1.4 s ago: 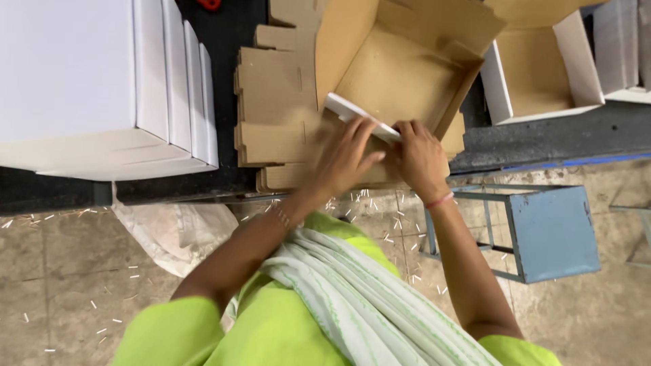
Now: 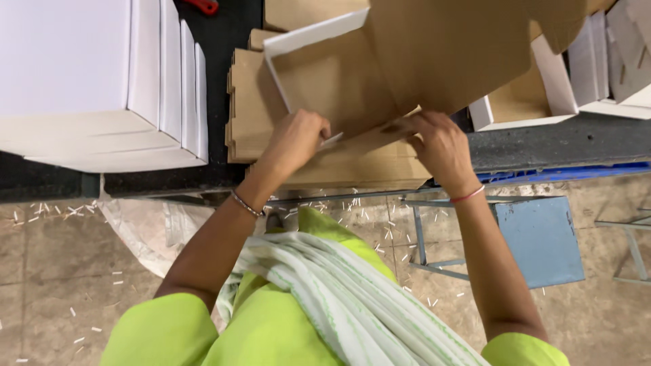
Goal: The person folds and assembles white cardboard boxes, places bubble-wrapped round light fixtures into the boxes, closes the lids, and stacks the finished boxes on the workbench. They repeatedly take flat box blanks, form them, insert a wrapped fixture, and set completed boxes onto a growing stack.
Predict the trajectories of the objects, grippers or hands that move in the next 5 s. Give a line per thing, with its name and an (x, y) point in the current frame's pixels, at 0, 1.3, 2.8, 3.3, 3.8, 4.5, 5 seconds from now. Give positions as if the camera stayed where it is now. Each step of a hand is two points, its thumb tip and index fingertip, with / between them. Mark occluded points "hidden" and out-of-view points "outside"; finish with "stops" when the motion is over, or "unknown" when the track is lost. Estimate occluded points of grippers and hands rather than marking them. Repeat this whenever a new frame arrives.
white cardboard box: (346, 81) (339, 79) (377, 87) (381, 93) (354, 105) (349, 99) (347, 95)
left hand: (322, 135)/(328, 134) (352, 133)/(340, 133) unknown
right hand: (408, 137)/(405, 119) (362, 136)/(368, 116) (386, 113)/(390, 114) (392, 122)/(397, 122) (372, 122)/(373, 121) (476, 127)/(461, 129) outside

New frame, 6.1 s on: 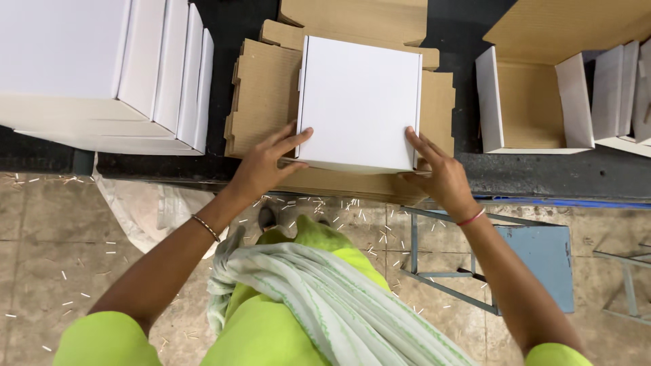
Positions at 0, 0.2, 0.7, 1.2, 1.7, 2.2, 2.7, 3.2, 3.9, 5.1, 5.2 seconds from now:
white cardboard box: (360, 105) (359, 103) (381, 19) (384, 15) (386, 12) (384, 18) (384, 57) (366, 104) outside outside outside
left hand: (307, 169)/(310, 129) (307, 165)/(309, 129) outside unknown
right hand: (400, 179)/(407, 130) (401, 174)/(409, 129) (479, 6)/outside outside outside (476, 32)/(475, 23) (506, 74)/(452, 81) (439, 117)/(416, 108) (420, 62)/(386, 47) (205, 12)/outside (255, 43)/(246, 13)

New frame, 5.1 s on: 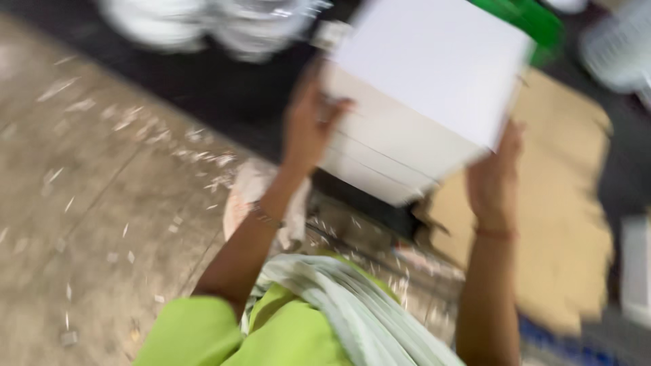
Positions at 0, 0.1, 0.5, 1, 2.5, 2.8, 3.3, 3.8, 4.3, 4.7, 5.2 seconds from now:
white cardboard box: (427, 71) (407, 81) (398, 80) stops
white cardboard box: (544, 193) (544, 193) (544, 193) (543, 232) (545, 223) (541, 222) (533, 222) (537, 223) (544, 233) (611, 257) (582, 251)
left hand: (350, 102)/(321, 61) (336, 113)/(306, 73) (419, 221)/(420, 218) (426, 215)/(411, 183) (492, 271)/(494, 229) (502, 179)/(481, 164) (494, 176)/(490, 157) (517, 169)/(510, 165) (539, 155)/(526, 144) (474, 281)/(466, 270) (498, 287)/(495, 251)
right hand: (518, 136)/(494, 106) (516, 160)/(499, 132) (525, 253)/(542, 242) (585, 299)/(601, 298) (499, 256)/(510, 240) (593, 232)/(567, 221) (559, 222)/(579, 213) (559, 201)/(559, 199) (626, 218)/(593, 205) (584, 344)/(560, 321) (504, 328)/(522, 303)

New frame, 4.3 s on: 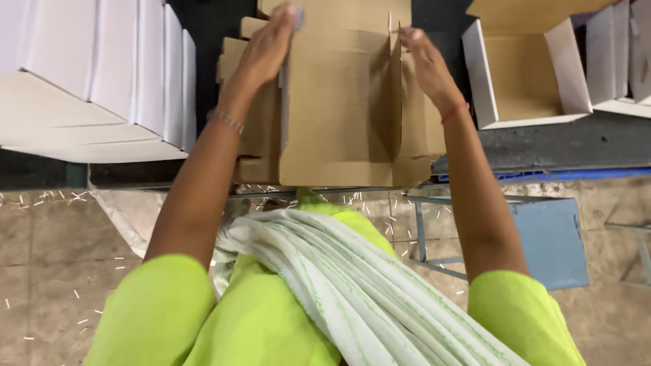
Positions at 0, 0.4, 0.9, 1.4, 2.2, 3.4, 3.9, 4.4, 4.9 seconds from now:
white cardboard box: (341, 97) (341, 102) (332, 104) (334, 98) (334, 99) (348, 126) (351, 118) stops
left hand: (291, 9)/(292, 2) (286, 189)/(282, 181) (338, 174)/(321, 141) (360, 163)/(359, 137) (319, 126)/(300, 101) (412, 64)/(436, 54) (369, 17)/(384, 6) (291, 20)/(312, 43) (287, 42)/(305, 62)
right hand: (417, 31)/(399, 33) (424, 185)/(408, 173) (355, 211)/(360, 178) (351, 212)/(358, 179) (336, 184)/(332, 167) (365, 192)/(358, 184) (359, 186)/(355, 178) stops

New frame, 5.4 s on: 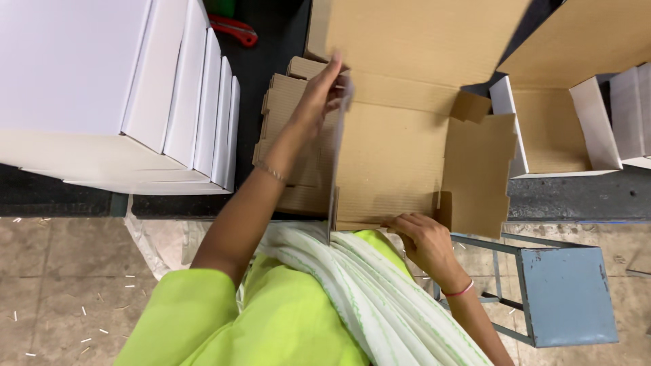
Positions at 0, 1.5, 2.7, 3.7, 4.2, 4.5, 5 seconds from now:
white cardboard box: (392, 153) (390, 142) (390, 145) (387, 146) (388, 141) (393, 136) (404, 123)
left hand: (338, 58)/(347, 75) (356, 115)/(331, 94) (347, 121)/(333, 98) (342, 109)/(327, 98) (338, 108)/(324, 95) (336, 111)/(321, 102) (374, 188)/(375, 158)
right hand: (398, 232)/(387, 225) (400, 206)/(393, 200) (353, 220)/(351, 172) (374, 216)/(376, 208) (345, 207)/(367, 176) (356, 205)/(369, 173) (411, 193)/(403, 177)

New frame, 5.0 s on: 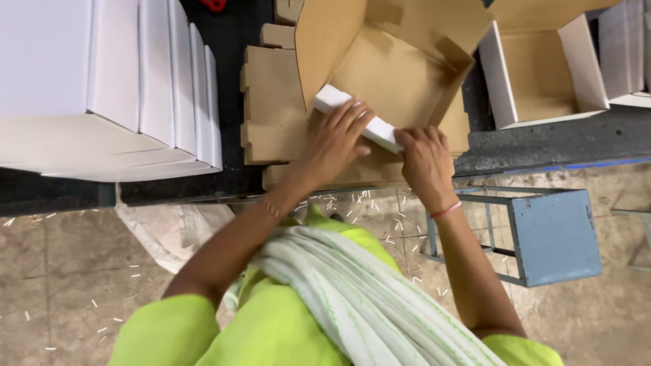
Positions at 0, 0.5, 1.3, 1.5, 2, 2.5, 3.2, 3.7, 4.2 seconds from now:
white cardboard box: (392, 79) (393, 78) (376, 83) (358, 85) (348, 79) (338, 78) (337, 73) (337, 72) (333, 76)
left hand: (366, 150)/(365, 118) (366, 138)/(358, 124) (333, 98)/(337, 99) (309, 72)/(316, 60) (301, 105)/(310, 105) (354, 155)/(345, 145) (343, 117)/(337, 96) (354, 129)/(342, 124) (384, 133)/(372, 127)
right hand: (403, 152)/(394, 136) (374, 143)/(392, 138) (359, 153)/(365, 140) (431, 121)/(418, 100) (408, 145)/(406, 125) (419, 126)/(396, 111) (393, 93)/(374, 78) (368, 129)/(370, 108) (384, 106)/(389, 87)

